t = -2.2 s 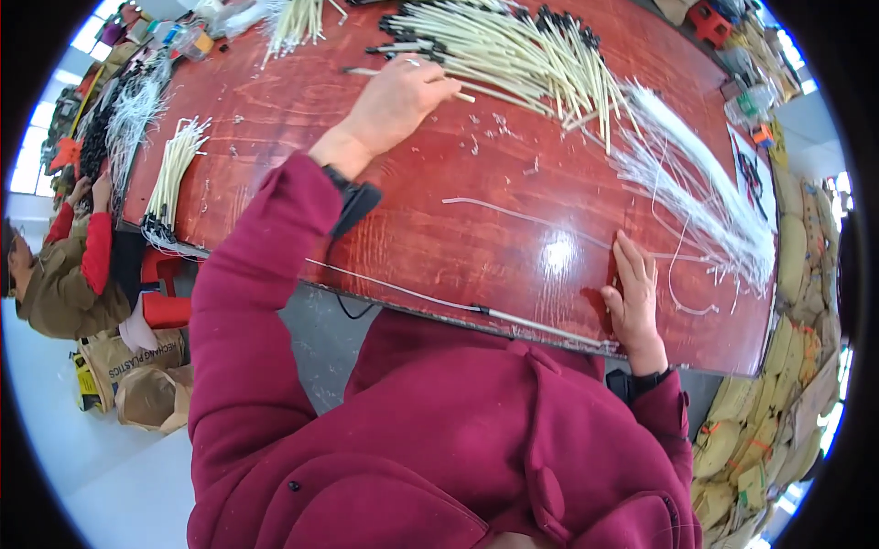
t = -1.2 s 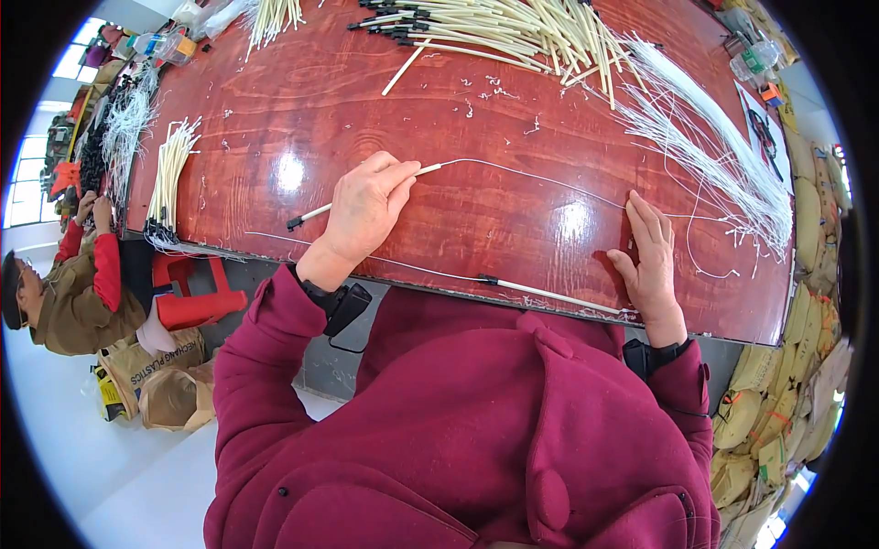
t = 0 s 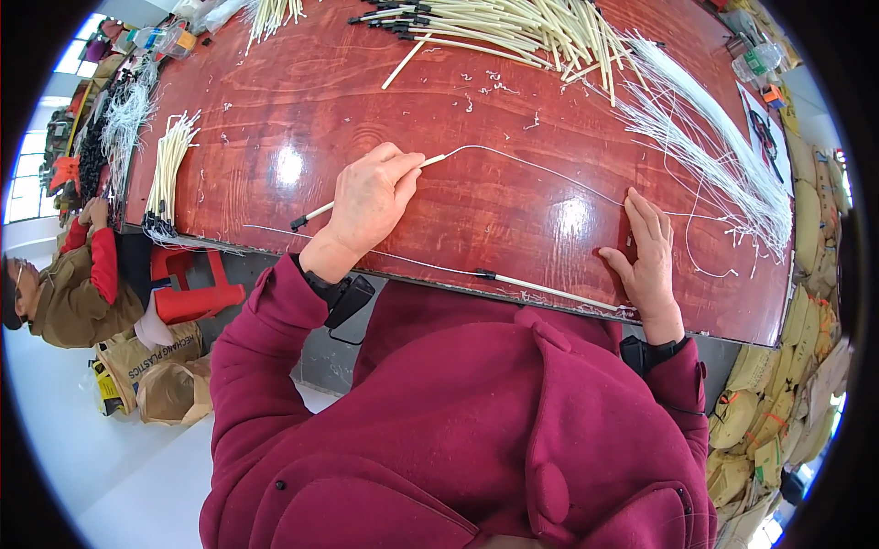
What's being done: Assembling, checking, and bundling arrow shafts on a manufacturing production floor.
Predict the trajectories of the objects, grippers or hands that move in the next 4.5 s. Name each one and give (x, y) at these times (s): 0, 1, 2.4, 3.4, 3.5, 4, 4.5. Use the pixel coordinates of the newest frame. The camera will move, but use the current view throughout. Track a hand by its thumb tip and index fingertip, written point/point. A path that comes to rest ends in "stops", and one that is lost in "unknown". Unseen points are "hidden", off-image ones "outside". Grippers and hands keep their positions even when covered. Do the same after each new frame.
cream shaft with black tip: (368, 188) (500, 166) (567, 276) stops
thin white string: (584, 187) (591, 203) (449, 282) stops
thin white string: hidden hidden hidden (713, 188) (707, 196) (648, 204) (615, 202)
left hand: (415, 170)/(420, 157) (545, 199)/(546, 193) (384, 201)/(389, 174) (651, 174)/(651, 165) (650, 183)/(649, 174) (537, 144)/(523, 145) (478, 98)/(462, 89)
right hand: (608, 250)/(630, 196) (599, 249)/(614, 194) (620, 252)/(631, 216) (635, 208)/(663, 175) (637, 216)/(662, 180) (635, 250)/(656, 203) (615, 251)/(632, 201)

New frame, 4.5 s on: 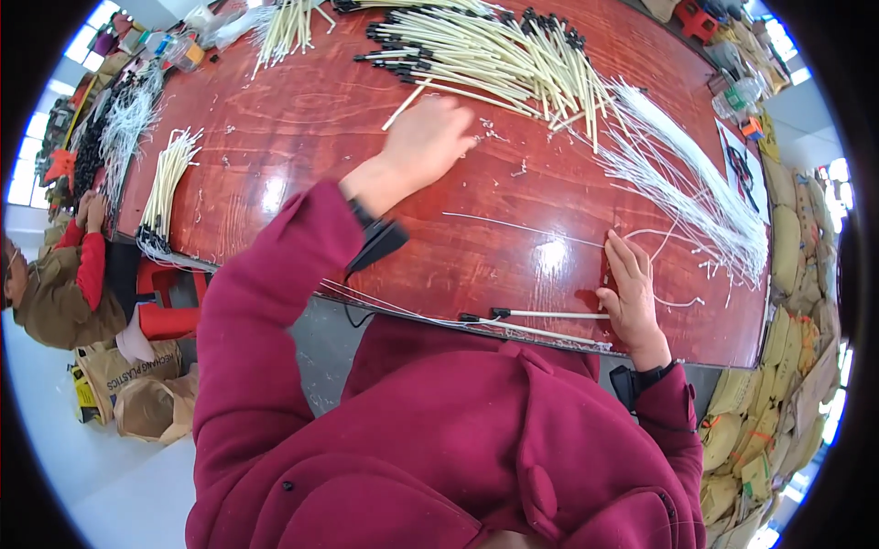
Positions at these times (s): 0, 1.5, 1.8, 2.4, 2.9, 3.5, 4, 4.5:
cream shaft with black tip: hidden (365, 217) (367, 216) (491, 216) (487, 231) (548, 310) stops
thin white string: (593, 243) (580, 239) (581, 238) (579, 230) (612, 237) (449, 290) stops
thin white string: hidden hidden hidden hidden hidden hidden (670, 215) (593, 220)
left hand: (470, 144)/(455, 135) (400, 220)/(407, 209) (405, 219)/(412, 209) (530, 244)/(531, 233) (437, 232)/(437, 212) (386, 206)/(385, 187) (588, 198)/(584, 192) (428, 225)/(428, 218)
right hand: (593, 289)/(609, 241) (591, 281)/(609, 239) (592, 282)/(609, 239) (567, 275)/(587, 217) (542, 252)/(541, 239) (599, 297)/(605, 273) (615, 284)/(624, 255) (598, 256)/(617, 214)

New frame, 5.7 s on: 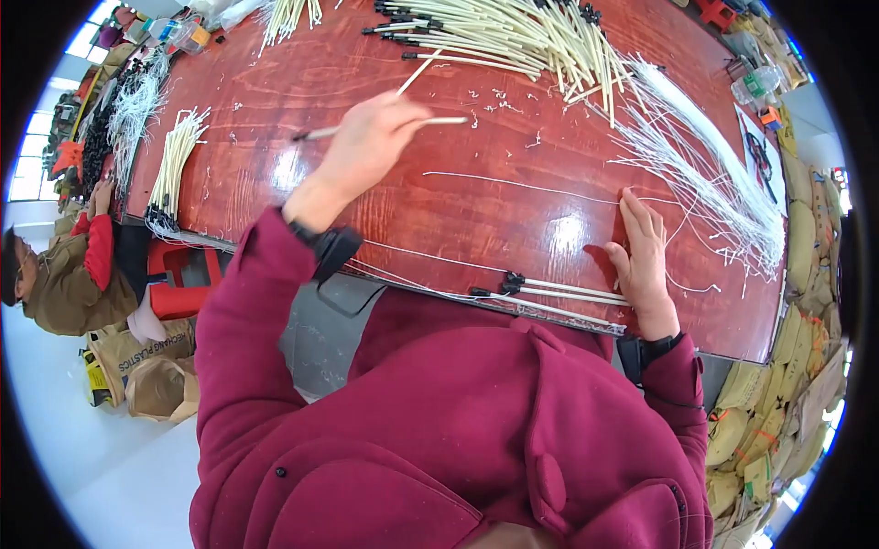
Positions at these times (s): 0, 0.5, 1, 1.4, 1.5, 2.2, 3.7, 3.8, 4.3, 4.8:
cream shaft with black tip: (382, 126) (345, 196) (352, 192) (510, 189) (500, 190) (519, 200) (533, 266) (546, 266) (550, 273) (550, 273)
thin white string: (584, 196) (582, 196) (581, 200) (588, 208) (594, 197) (614, 204) (386, 221) (436, 254) stops
thin white string: hidden hidden hidden hidden hidden hidden hidden hidden (699, 197) (659, 184)
left hand: (420, 124)/(425, 116) (377, 188)/(384, 176) (389, 186)/(394, 175) (534, 211)/(537, 203) (559, 218)/(561, 206) (474, 202)/(472, 186) (489, 252)/(497, 231) (500, 265)/(509, 246) (610, 167)/(602, 155) (530, 192)/(531, 189)
right hand: (605, 243)/(625, 198) (601, 243)/(622, 198) (602, 247)/(621, 199) (577, 256)/(592, 200) (579, 255)/(597, 197) (566, 235)/(566, 207) (588, 266)/(594, 245) (599, 264)/(604, 246) (625, 253)/(629, 240) (635, 253)/(642, 230)

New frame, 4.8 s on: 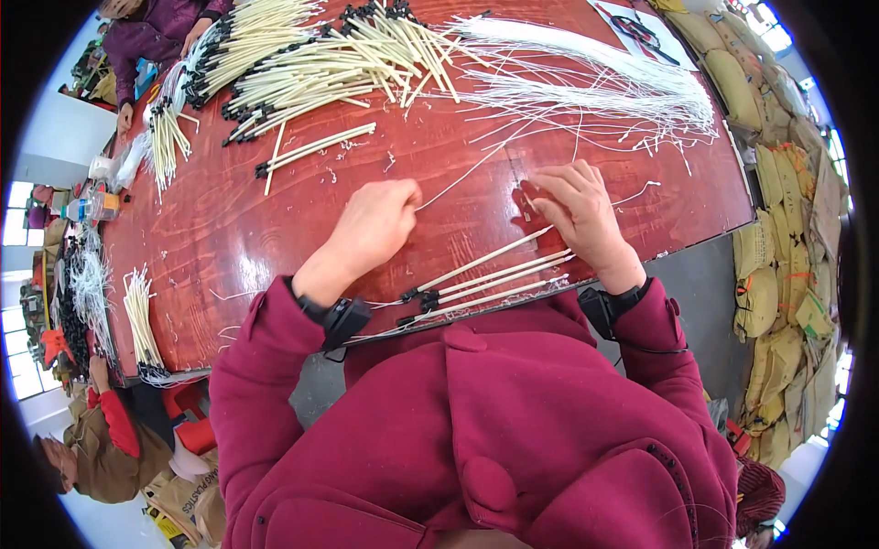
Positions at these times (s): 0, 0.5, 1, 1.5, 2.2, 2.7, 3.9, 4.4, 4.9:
cream shaft with black tip: (317, 148) (317, 148) (317, 148) (318, 148) (261, 243) (270, 277) (372, 217) (402, 237) (447, 268)
thin white string: (529, 124) (485, 159) (494, 193) (485, 195) (477, 196) (474, 198) (470, 185) (329, 249) (348, 304)
left hand: (411, 206)/(412, 202) (358, 252)/(363, 248) (332, 238)/(329, 233) (357, 135)/(352, 134) (294, 221)/(295, 215) (298, 262)/(297, 255) (336, 227)/(315, 206) (210, 275)/(209, 278) (377, 278)/(372, 263)
right hand: (540, 202)/(534, 177) (492, 194)/(482, 155) (514, 217)/(507, 185) (518, 215)/(510, 188) (518, 210)/(511, 185) (516, 210)/(509, 185) (477, 211)/(460, 162) (469, 215)/(469, 210) (509, 236)/(504, 218)

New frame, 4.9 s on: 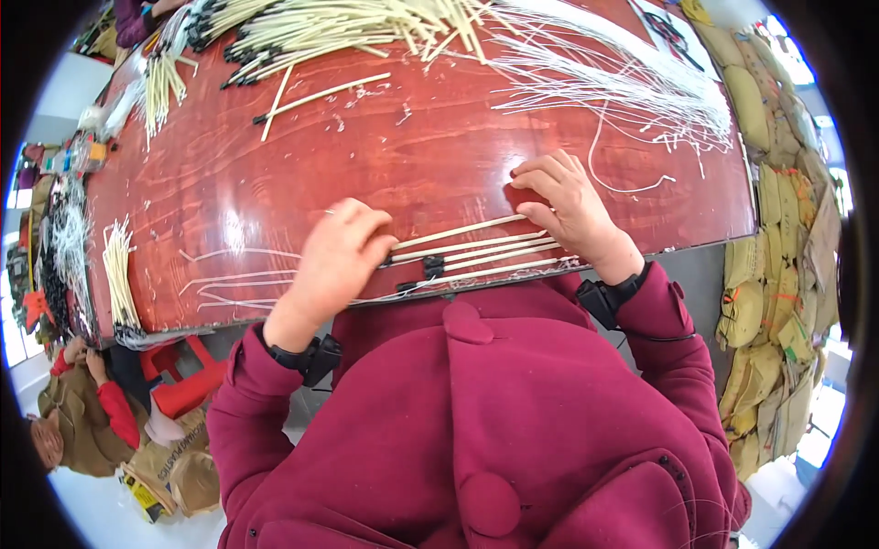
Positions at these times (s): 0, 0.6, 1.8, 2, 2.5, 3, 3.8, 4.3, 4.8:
cream shaft with black tip: (320, 95) (320, 95) (320, 95) (320, 95) (320, 95) (334, 87) (271, 193) (272, 234) (274, 232)
thin white string: hidden (608, 108) (537, 138) (515, 151) (512, 154) (524, 160) (496, 166) (507, 153) (501, 156)
left hand: (380, 234)/(375, 217) (515, 120)/(508, 111) (380, 187)/(381, 179) (356, 197)/(355, 192) (339, 197)/(339, 192) (343, 103)/(342, 95) (276, 192)/(280, 183) (288, 228)/(290, 218) (289, 226)/(292, 217)
right hand: (524, 206)/(522, 187) (563, 170)/(561, 146) (560, 169)/(558, 137) (533, 172)/(536, 128) (531, 197)/(537, 141) (539, 197)/(537, 149) (533, 188)/(530, 148) (532, 191)/(535, 143) unknown

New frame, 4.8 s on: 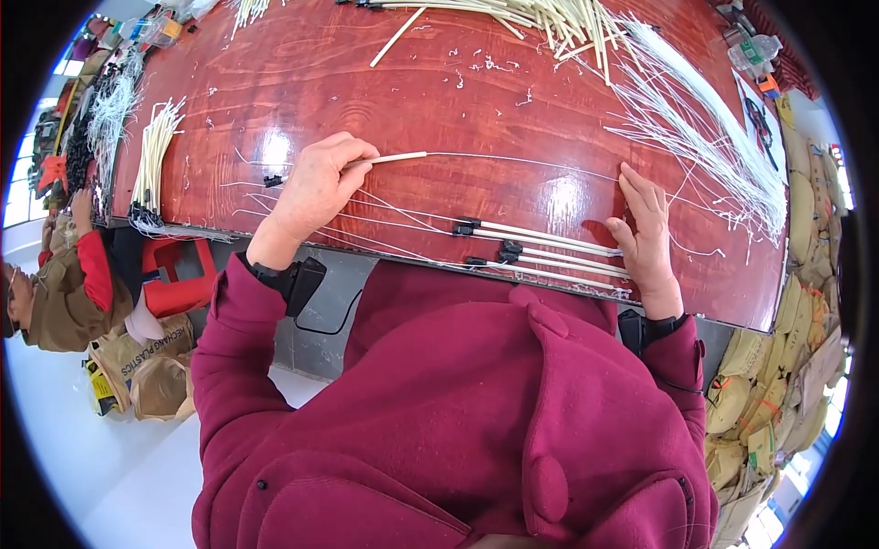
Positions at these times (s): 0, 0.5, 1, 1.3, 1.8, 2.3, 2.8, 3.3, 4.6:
cream shaft with black tip: (346, 165) (452, 150) (483, 169) (474, 170) (503, 171) (539, 213) (527, 206) (542, 220) (542, 220)
thin white string: (578, 173) (572, 174) (632, 184) (614, 186) (408, 169) (417, 221) stops
thin white string: hidden hidden hidden hidden hidden hidden hidden (700, 177) (612, 164)
left hand: (366, 164)/(372, 156) (476, 163)/(478, 157) (428, 177)/(413, 138) (426, 178)/(422, 157) (323, 167)/(317, 167) (97, 370)/(104, 363) (512, 103)/(508, 83) (626, 141)/(622, 132) (469, 133)/(464, 128)

